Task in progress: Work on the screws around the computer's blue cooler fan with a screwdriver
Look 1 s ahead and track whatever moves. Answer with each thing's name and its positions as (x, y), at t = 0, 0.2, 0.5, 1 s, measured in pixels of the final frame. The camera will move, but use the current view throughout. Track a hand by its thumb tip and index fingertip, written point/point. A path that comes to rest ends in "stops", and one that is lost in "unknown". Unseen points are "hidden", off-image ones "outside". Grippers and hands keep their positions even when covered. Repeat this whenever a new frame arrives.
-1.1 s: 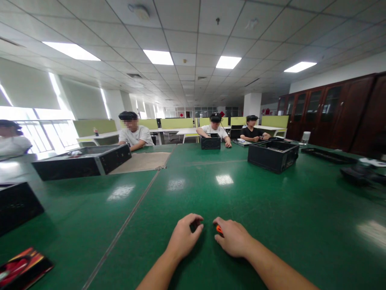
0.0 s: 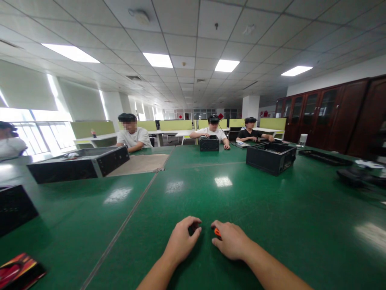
open black computer case with blue cooler fan: (209, 143) (209, 143) (209, 143) (219, 163)
left hand: (200, 228)/(202, 226) (200, 228)/(202, 226) (200, 228)/(203, 226) (216, 180)/(216, 168)

